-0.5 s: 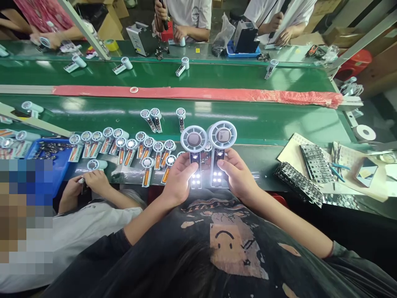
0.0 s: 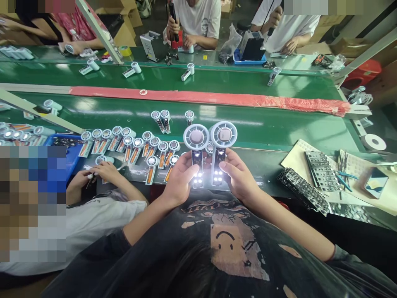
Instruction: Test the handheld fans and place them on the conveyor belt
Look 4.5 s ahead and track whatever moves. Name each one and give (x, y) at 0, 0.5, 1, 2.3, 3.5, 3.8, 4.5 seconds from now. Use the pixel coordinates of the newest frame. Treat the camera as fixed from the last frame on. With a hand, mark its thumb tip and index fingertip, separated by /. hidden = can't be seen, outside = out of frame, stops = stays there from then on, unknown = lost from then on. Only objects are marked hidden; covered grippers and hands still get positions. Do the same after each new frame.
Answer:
light blue handheld fan: (197, 151) (199, 155) (204, 155) (208, 147) (199, 151) (192, 169) (188, 187)
light blue handheld fan: (221, 150) (223, 152) (228, 151) (231, 142) (221, 146) (230, 166) (241, 185)
left hand: (200, 164)/(197, 154) (205, 170)/(199, 157) (211, 169)/(205, 156) (216, 161)/(208, 148) (208, 163)/(200, 152) (193, 180)/(192, 174) (188, 192)/(186, 191)
right hand: (217, 163)/(215, 151) (218, 168)/(215, 151) (227, 166)/(218, 151) (230, 155)/(221, 144) (215, 160)/(211, 148) (224, 174)/(225, 171) (239, 192)/(239, 190)

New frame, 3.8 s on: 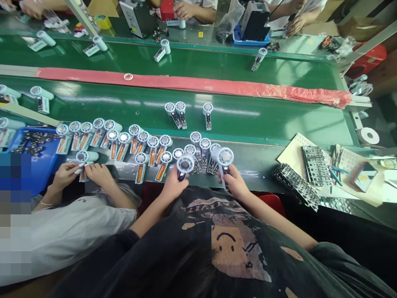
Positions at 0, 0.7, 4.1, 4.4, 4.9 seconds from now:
light blue handheld fan: (184, 167) (181, 184) (158, 146) (199, 138) (193, 136)
light blue handheld fan: (225, 164) (236, 181) (275, 130) (226, 130) (218, 129)
left hand: (186, 179)/(185, 172) (181, 190)/(179, 188) (164, 148)/(177, 147) (203, 147)/(203, 134) (198, 154)/(200, 134)
right hand: (218, 173)/(220, 169) (234, 188)/(233, 185) (272, 132)/(247, 136) (219, 143)/(218, 128) (212, 147)/(213, 127)

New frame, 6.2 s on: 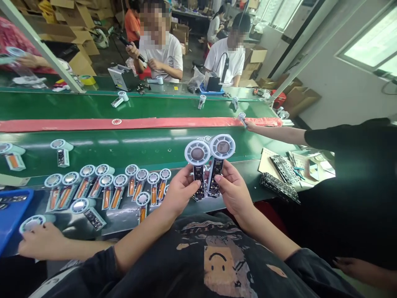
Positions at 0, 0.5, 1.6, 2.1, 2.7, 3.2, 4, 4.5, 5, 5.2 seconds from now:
light blue handheld fan: (198, 166) (200, 171) (190, 143) (200, 120) (203, 118) stops
light blue handheld fan: (219, 161) (219, 171) (200, 138) (206, 119) (210, 117) stops
light blue handheld fan: (203, 140) (203, 140) (203, 140) (203, 140) (203, 140) (203, 140) (203, 140) (226, 151) (219, 186) (219, 186)
light blue handheld fan: (210, 139) (210, 139) (210, 139) (210, 139) (210, 139) (210, 139) (210, 139) (231, 149) (223, 179) (223, 179)
light blue handheld fan: (244, 142) (244, 142) (244, 142) (244, 142) (244, 142) (244, 142) (244, 142) (244, 142) (244, 142) (252, 140)
left hand: (204, 180)/(202, 163) (211, 182)/(202, 164) (192, 173)/(186, 173) unknown
right hand: (214, 175)/(216, 158) (205, 190)/(213, 168) (195, 151)/(198, 142) (202, 126)/(207, 123) (204, 127)/(210, 118) (201, 189)/(201, 184) (227, 159)/(233, 153) (223, 168)/(226, 162) unknown

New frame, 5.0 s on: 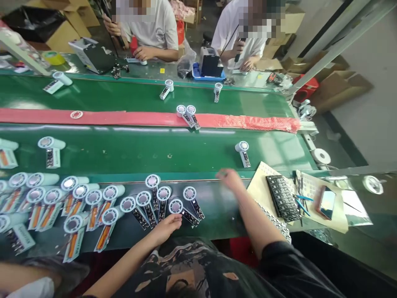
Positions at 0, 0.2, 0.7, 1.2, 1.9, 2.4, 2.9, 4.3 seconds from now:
light blue handheld fan: (182, 212) (182, 212) (182, 209) (184, 211) (77, 244) (58, 252) (74, 250) (105, 237)
light blue handheld fan: (194, 200) (194, 200) (194, 200) (194, 207) (108, 237) (65, 265) (91, 256) (125, 240)
light blue handheld fan: (244, 152) (246, 150) (216, 192) (215, 199) stops
left hand: (183, 221)/(184, 218) (182, 227)/(181, 221) (192, 215)/(190, 215) (190, 215)/(186, 212) (61, 274)/(99, 227) (39, 284)/(82, 235) (56, 289)/(91, 236) (102, 270)/(116, 229)

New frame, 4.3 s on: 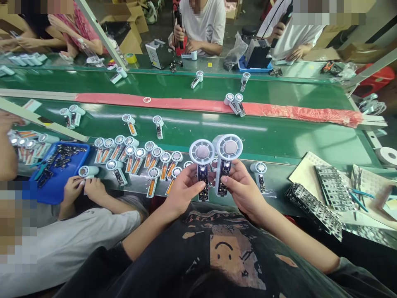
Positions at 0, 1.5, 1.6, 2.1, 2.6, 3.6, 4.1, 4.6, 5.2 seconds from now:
light blue handheld fan: (202, 166) (188, 167) (190, 168) (206, 172) (227, 181) (237, 185) (240, 188) (238, 193) (237, 197)
light blue handheld fan: (226, 162) (211, 171) (213, 172) (231, 175) (252, 180) (265, 185) (268, 187) (267, 192) (265, 196)
left hand: (206, 182)/(202, 167) (186, 188)/(194, 167) (189, 188)/(196, 167) (210, 192)/(211, 172) (237, 206)/(229, 179) (251, 205)/(236, 182) (252, 206)/(238, 184) (245, 206)/(235, 188) (244, 211)/(237, 194)
right hand: (220, 177)/(222, 161) (196, 184)/(212, 168) (199, 186)/(214, 169) (221, 190)/(230, 172) (248, 199)/(247, 177) (269, 207)/(262, 181) (272, 210)/(265, 184) (274, 211)/(263, 189) (271, 215)/(264, 191)

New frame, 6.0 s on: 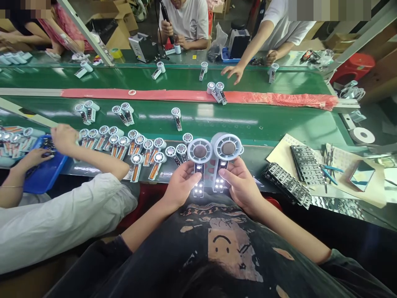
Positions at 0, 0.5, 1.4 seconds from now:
light blue handheld fan: (199, 165) (200, 161) (181, 180)
light blue handheld fan: (223, 161) (223, 158) (218, 179)
left hand: (202, 173)/(200, 163) (206, 173)/(203, 162) (183, 185)/(182, 184)
right hand: (218, 169)/(222, 158) (217, 172)/(222, 156) (219, 185)/(216, 180)

